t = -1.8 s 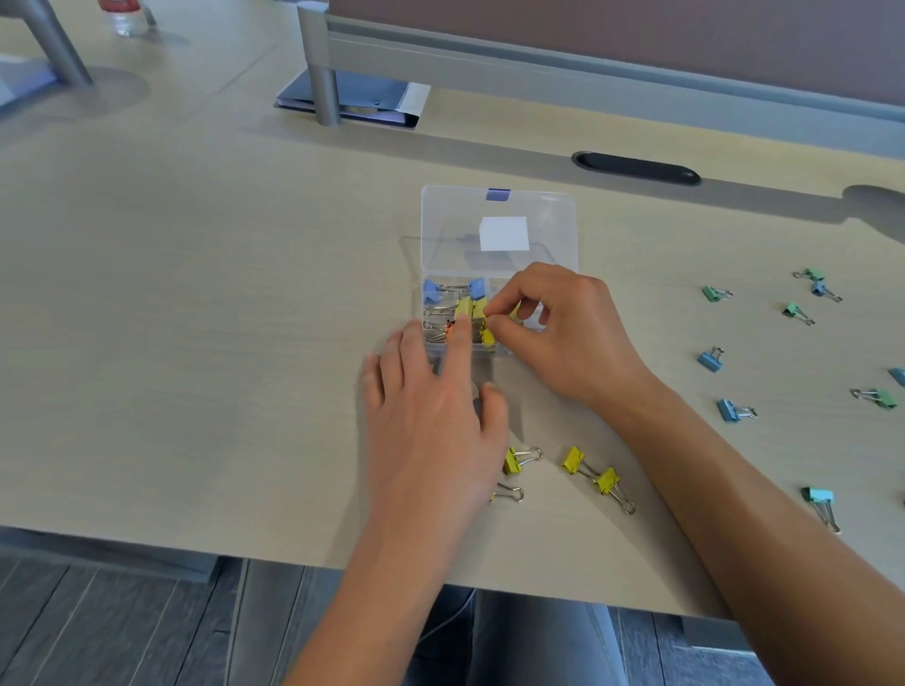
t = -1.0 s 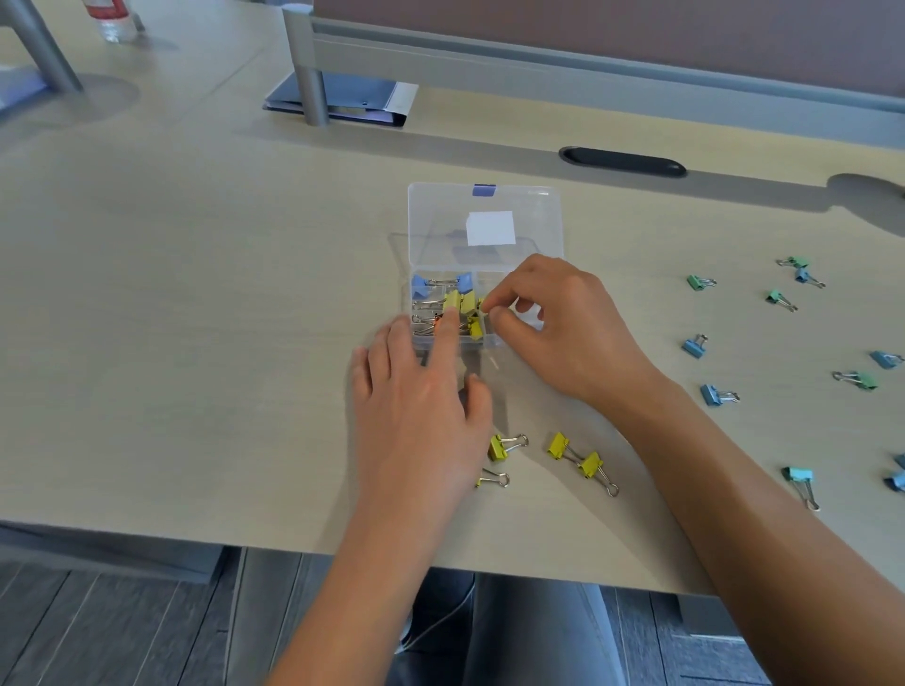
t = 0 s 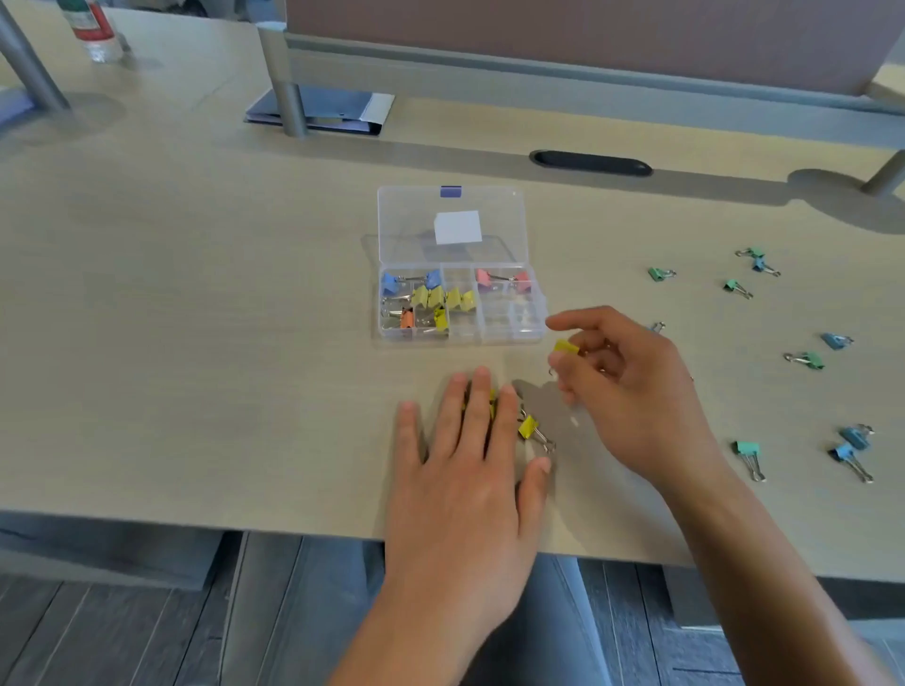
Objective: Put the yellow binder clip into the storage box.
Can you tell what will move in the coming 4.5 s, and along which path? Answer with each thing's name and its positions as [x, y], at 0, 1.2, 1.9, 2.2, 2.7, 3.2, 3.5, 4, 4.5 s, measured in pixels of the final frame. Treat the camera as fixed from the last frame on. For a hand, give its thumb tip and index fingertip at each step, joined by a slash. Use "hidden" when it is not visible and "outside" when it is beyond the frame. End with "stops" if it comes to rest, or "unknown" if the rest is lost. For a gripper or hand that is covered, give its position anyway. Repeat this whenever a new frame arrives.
yellow binder clip: [566, 349] [464, 313] [472, 320] stops
yellow binder clip: [529, 429] [529, 429] [529, 429] [529, 429] [529, 429] [524, 369] [521, 335] [471, 312] [466, 320]
left hand: [536, 452]/[504, 383] [469, 365]/[432, 312] [472, 369]/[444, 312] [471, 369]/[445, 313] [448, 363]/[442, 307] stops
right hand: [558, 357]/[552, 335] [462, 303]/[473, 309] [482, 312]/[472, 312] [494, 305]/[472, 318] [505, 310]/[485, 312] [524, 430]/[538, 422] [522, 347]/[516, 331] [473, 303]/[479, 305] [472, 311]/[479, 316]

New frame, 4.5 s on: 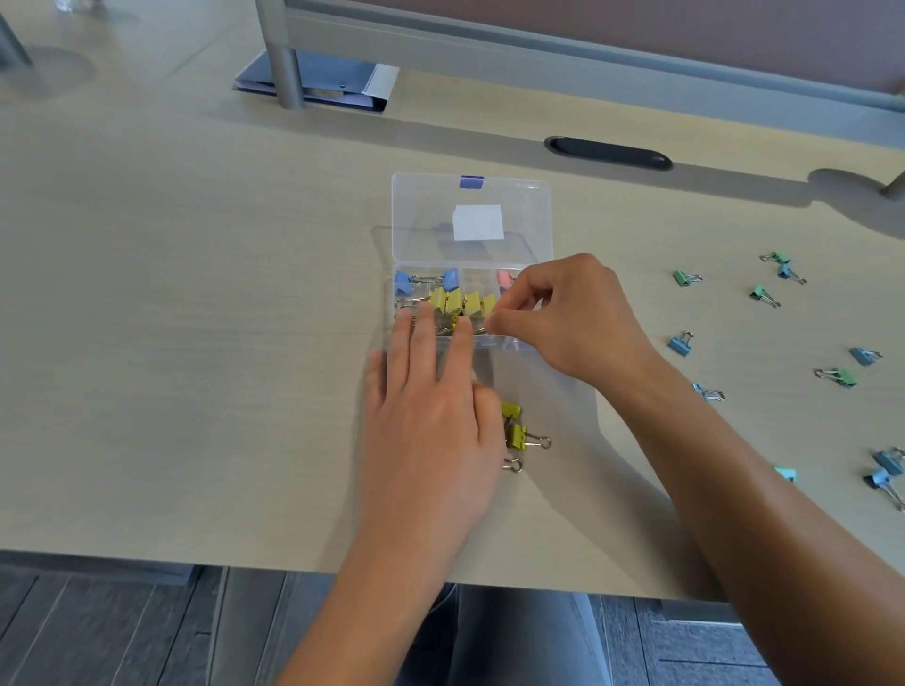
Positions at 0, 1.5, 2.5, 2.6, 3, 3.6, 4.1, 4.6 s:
yellow binder clip: [511, 412] [516, 397] [515, 278] [498, 289] [489, 303] [487, 307] [491, 308] [491, 321]
left hand: [466, 380]/[459, 317] [459, 378]/[450, 315] [470, 372]/[457, 309] [476, 365]/[458, 298] [485, 371]/[461, 298] [490, 375]/[464, 303] [496, 373]/[465, 311] [497, 368]/[470, 306]
right hand: [493, 318]/[501, 324] [520, 396]/[519, 390] [523, 284]/[525, 272] [508, 285]/[514, 278] [505, 303]/[507, 293] [505, 309]/[499, 306] [511, 311]/[503, 306] [505, 320]/[506, 317]

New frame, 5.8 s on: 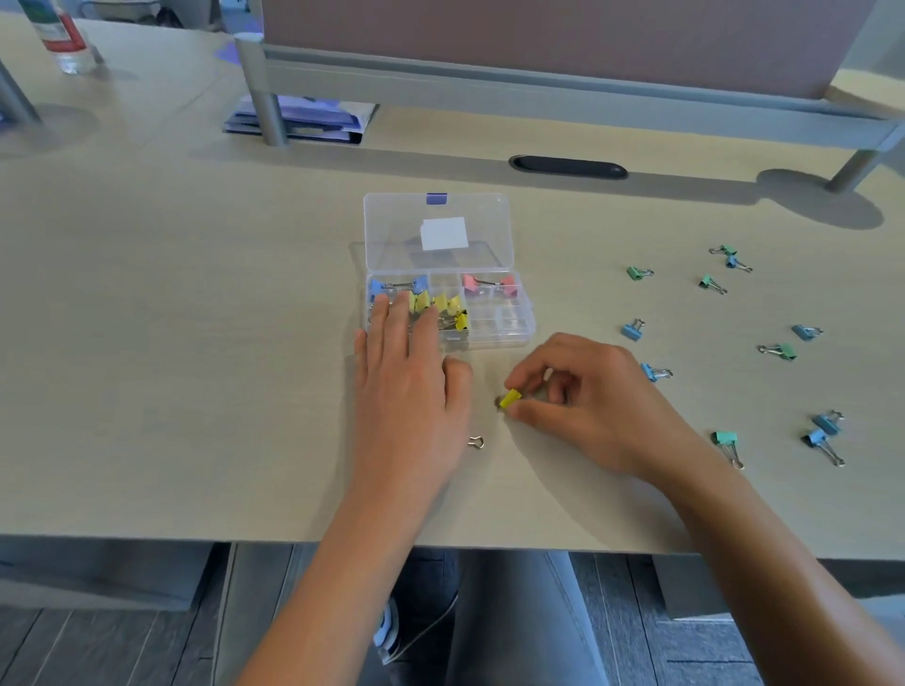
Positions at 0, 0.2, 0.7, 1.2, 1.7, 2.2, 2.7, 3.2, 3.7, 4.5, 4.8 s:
yellow binder clip: [509, 400] [519, 340] [494, 313] [484, 328] [492, 328] stops
yellow binder clip: hidden hidden hidden hidden hidden [451, 439] [468, 435] [527, 354] [497, 304] [494, 326] [494, 326]
yellow binder clip: hidden hidden hidden hidden hidden [439, 405] [440, 406] [446, 408] [480, 389] [472, 366] [464, 359]
left hand: [437, 356]/[428, 310] [443, 360]/[431, 311] [458, 356]/[452, 301] [453, 358]/[447, 304] [435, 362]/[435, 316] [412, 426]/[424, 387] [418, 422]/[431, 392] [445, 426]/[442, 409] [479, 403]/[481, 388] [472, 373]/[476, 360] [440, 373]/[449, 330]
right hand: [514, 407]/[516, 394] [528, 347]/[517, 332] [496, 301]/[498, 299] [489, 317]/[491, 317] [515, 307]/[488, 317] [464, 445]/[467, 409] [475, 441]/[484, 432] [529, 366]/[521, 349] [500, 295]/[504, 292] [498, 298]/[500, 306] [481, 356]/[472, 345]

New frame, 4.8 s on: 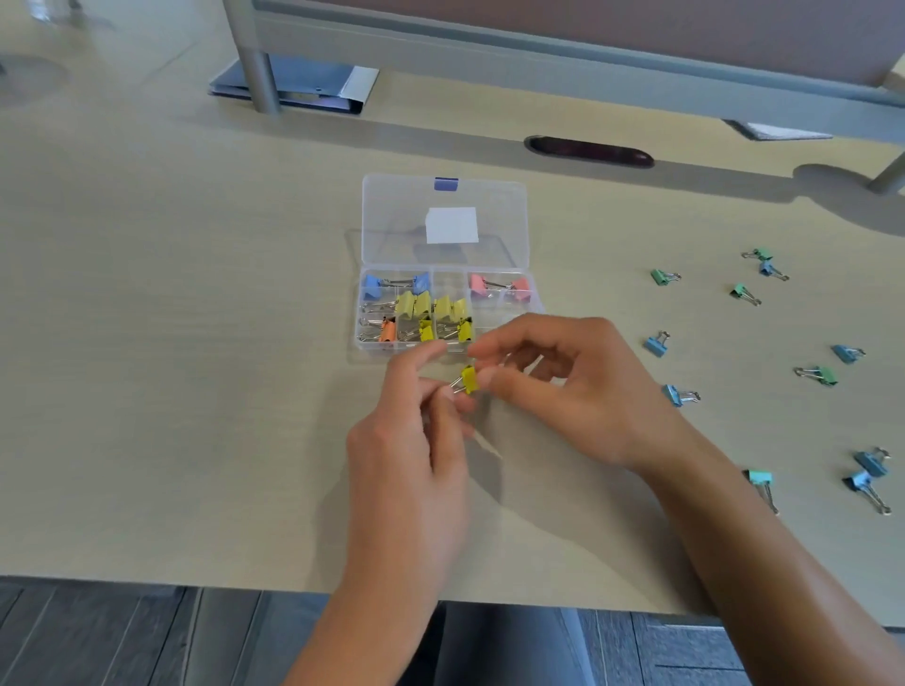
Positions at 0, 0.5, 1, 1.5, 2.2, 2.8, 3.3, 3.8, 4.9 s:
yellow binder clip: [468, 379] [500, 373] [506, 391] [508, 383] [511, 371] [512, 317] [502, 308] [502, 320] [505, 322]
left hand: [439, 394]/[451, 345] [471, 386]/[467, 345] [452, 397]/[459, 357] [457, 399]/[463, 364] [507, 389]/[518, 395] [478, 312]/[493, 315] [456, 341]/[462, 320] [482, 345]/[483, 314] [499, 357]/[479, 312]
right hand: [487, 375]/[477, 362] [531, 337]/[523, 336] [518, 393]/[514, 386] [512, 392]/[520, 389] [518, 357]/[527, 343] [526, 319]/[521, 309] [515, 309]/[510, 304] stops

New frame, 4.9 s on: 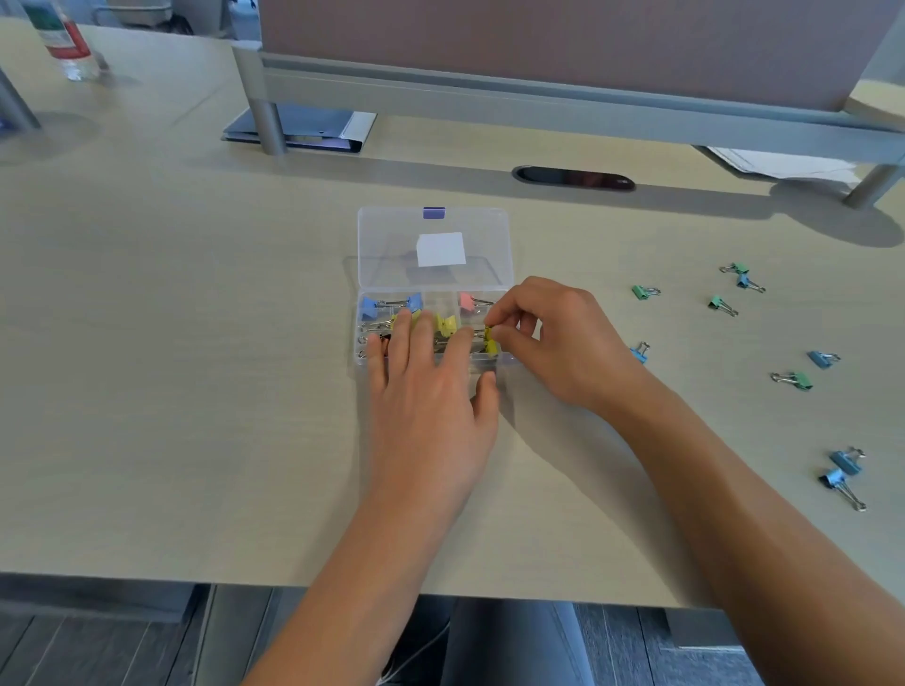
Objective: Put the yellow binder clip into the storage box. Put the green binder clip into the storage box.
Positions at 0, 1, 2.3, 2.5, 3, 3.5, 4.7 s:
teal-green binder clip: hidden hidden [765, 479] [768, 461] hidden hidden hidden
green binder clip: [642, 291] [642, 291] [642, 291] [642, 291] hidden hidden [669, 256]
left hand: [484, 368]/[465, 327] [499, 361]/[480, 325] [761, 458]/[766, 456] [769, 445]/[765, 439] [672, 284]/[676, 259] [633, 279]/[631, 277] [677, 244]/[685, 235]
right hand: [500, 330]/[493, 326] [574, 321]/[552, 319] [844, 404]/[845, 375] [799, 376]/[787, 360] [744, 311]/[739, 280] [717, 310]/[727, 299] [729, 272]/[731, 265]

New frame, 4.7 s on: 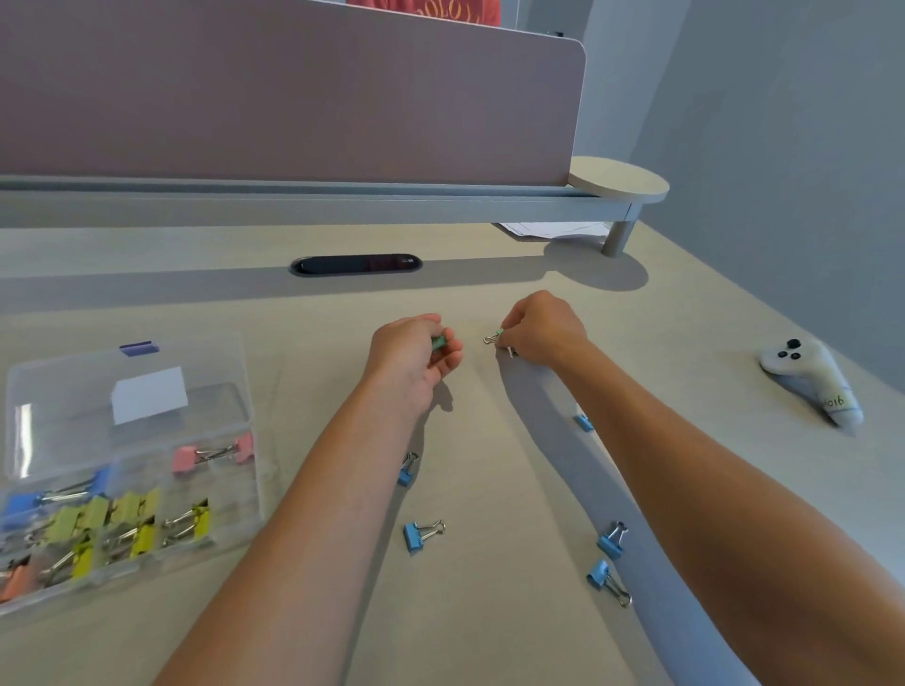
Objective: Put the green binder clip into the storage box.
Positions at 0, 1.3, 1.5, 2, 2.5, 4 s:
green binder clip: [438, 342] [143, 667] [205, 653] [205, 653] [205, 653] hidden
green binder clip: [498, 338] [243, 620] [225, 612] [243, 471] [239, 490] [242, 507]
left hand: [435, 334]/[442, 322] outside/[134, 634] outside/[140, 628] [150, 641]/[159, 563] [209, 634]/[178, 538] [187, 681]/[216, 650]
right hand: [503, 344]/[503, 337] [267, 590]/[243, 591] [245, 587]/[237, 573] [253, 472]/[259, 462] [245, 482]/[253, 479] [273, 625]/[265, 599]

